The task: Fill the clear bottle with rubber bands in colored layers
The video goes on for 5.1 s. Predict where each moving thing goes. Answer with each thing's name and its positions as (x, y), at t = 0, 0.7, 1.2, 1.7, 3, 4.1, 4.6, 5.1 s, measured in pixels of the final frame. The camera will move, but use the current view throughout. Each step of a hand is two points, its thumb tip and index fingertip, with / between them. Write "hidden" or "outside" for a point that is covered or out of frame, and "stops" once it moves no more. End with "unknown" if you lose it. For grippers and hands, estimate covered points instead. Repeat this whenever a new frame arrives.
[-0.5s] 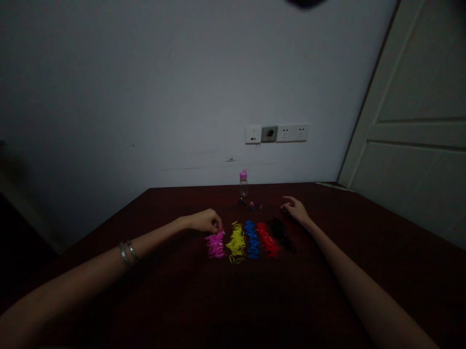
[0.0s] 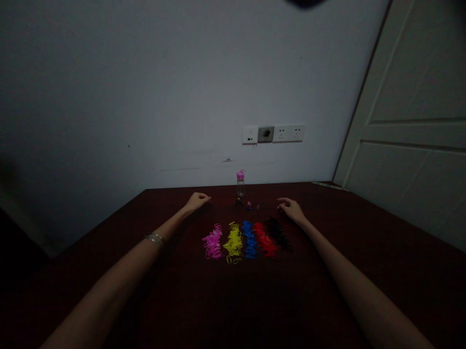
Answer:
pink rubber band: (258, 207) (258, 207) (258, 207) (258, 205) (217, 225) hidden hidden hidden
left hand: (210, 199)/(210, 203) (205, 199)/(206, 205) (203, 197)/(205, 205) (203, 197)/(206, 206) (203, 199)/(206, 207) (214, 203)/(214, 204) (244, 209)/(243, 209) (242, 207)/(242, 208)
right hand: (281, 206)/(277, 201) (269, 207)/(265, 205) (263, 207)/(255, 198) (261, 207)/(253, 199) (226, 225)/(216, 224) (284, 210)/(281, 207) stops

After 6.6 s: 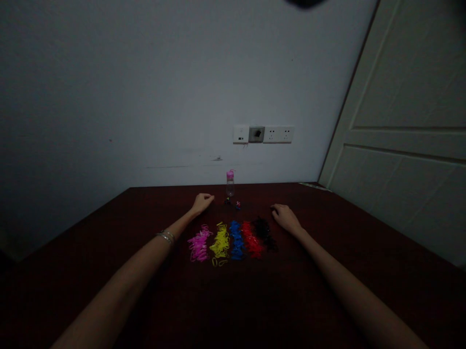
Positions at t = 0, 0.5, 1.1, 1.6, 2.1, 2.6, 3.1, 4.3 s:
blue rubber band: hidden hidden hidden hidden (243, 204) (242, 199) (235, 220) hidden
left hand: (213, 197)/(214, 202) (197, 196)/(199, 200) (197, 198)/(200, 201) (197, 198)/(201, 201) (197, 198)/(200, 201) (197, 199)/(201, 201) (197, 199)/(200, 202) (238, 213)/(238, 211)
right hand: (274, 211)/(271, 208) (274, 210)/(268, 207) (247, 211)/(246, 210) (243, 208)/(240, 206) (247, 207)/(243, 205) (247, 203)/(243, 200) (243, 222)/(235, 221) (274, 208)/(273, 206)

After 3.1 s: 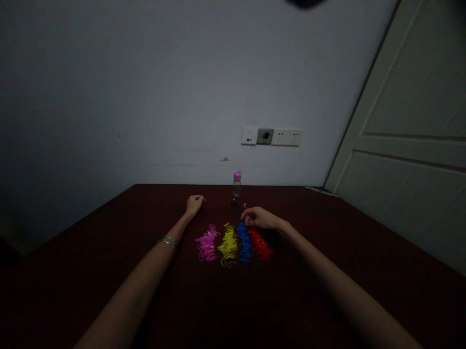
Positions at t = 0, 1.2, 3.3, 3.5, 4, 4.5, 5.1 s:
left hand: (203, 198)/(206, 202) (244, 214)/(244, 212) (209, 196)/(210, 200) (214, 198)/(215, 201) (229, 205)/(230, 202) (232, 201)/(233, 200) (234, 193)/(234, 195)
right hand: (250, 224)/(242, 222) (280, 211)/(278, 209) (265, 219)/(259, 223) (267, 221)/(259, 224) (281, 213)/(273, 210) stops

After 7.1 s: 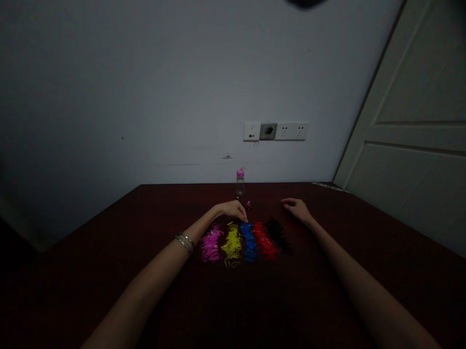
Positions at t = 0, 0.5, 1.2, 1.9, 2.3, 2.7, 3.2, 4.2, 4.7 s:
left hand: (246, 223)/(245, 223) (243, 213)/(241, 214) (250, 227)/(250, 226) (249, 225)/(248, 225) (242, 209)/(241, 210) (211, 195)/(210, 198) (212, 196)/(211, 199) (212, 196)/(211, 199) (223, 195)/(222, 197)
right hand: (285, 206)/(281, 202) (285, 207)/(281, 204) (285, 208)/(281, 206) (285, 207)/(280, 206) (285, 207)/(281, 205) (284, 207)/(278, 205) (255, 207)/(250, 206) (253, 208)/(249, 209) (254, 200)/(250, 199)

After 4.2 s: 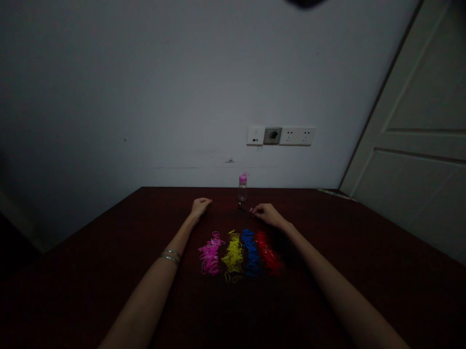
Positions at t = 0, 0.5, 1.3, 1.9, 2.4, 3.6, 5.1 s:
red rubber band: (250, 211) (253, 204) (247, 205) (248, 207) (243, 214) (245, 219) (252, 224)
black rubber band: hidden (253, 203) (248, 203) (248, 204) (254, 200) (276, 218) hidden
left hand: (213, 200)/(212, 204) (225, 200)/(224, 202) (248, 207)/(240, 209) (249, 209)/(243, 211) (245, 212)/(242, 214) (226, 206)/(227, 208) (247, 224)/(251, 227)
right hand: (255, 214)/(252, 215) (257, 207)/(253, 205) (251, 206)/(246, 201) (251, 205)/(247, 201) (258, 204)/(254, 200) (282, 220)/(277, 217) (283, 213)/(281, 213)

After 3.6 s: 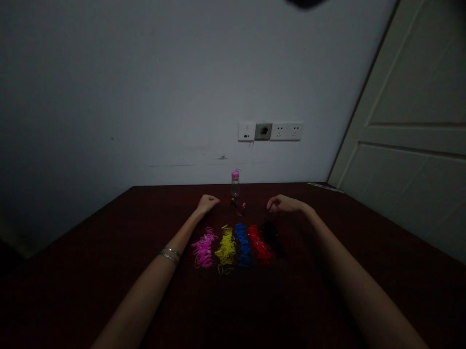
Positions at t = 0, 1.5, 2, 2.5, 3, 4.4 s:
left hand: (220, 202)/(220, 204) (241, 219)/(244, 221) (250, 218)/(249, 218) (207, 191)/(207, 196) (204, 191)/(205, 195) (204, 191)/(204, 195)
right hand: (274, 213)/(270, 211) (275, 206)/(273, 207) (275, 207)/(272, 207) (275, 207)/(273, 207) (253, 209)/(249, 201) (270, 206)/(261, 195)

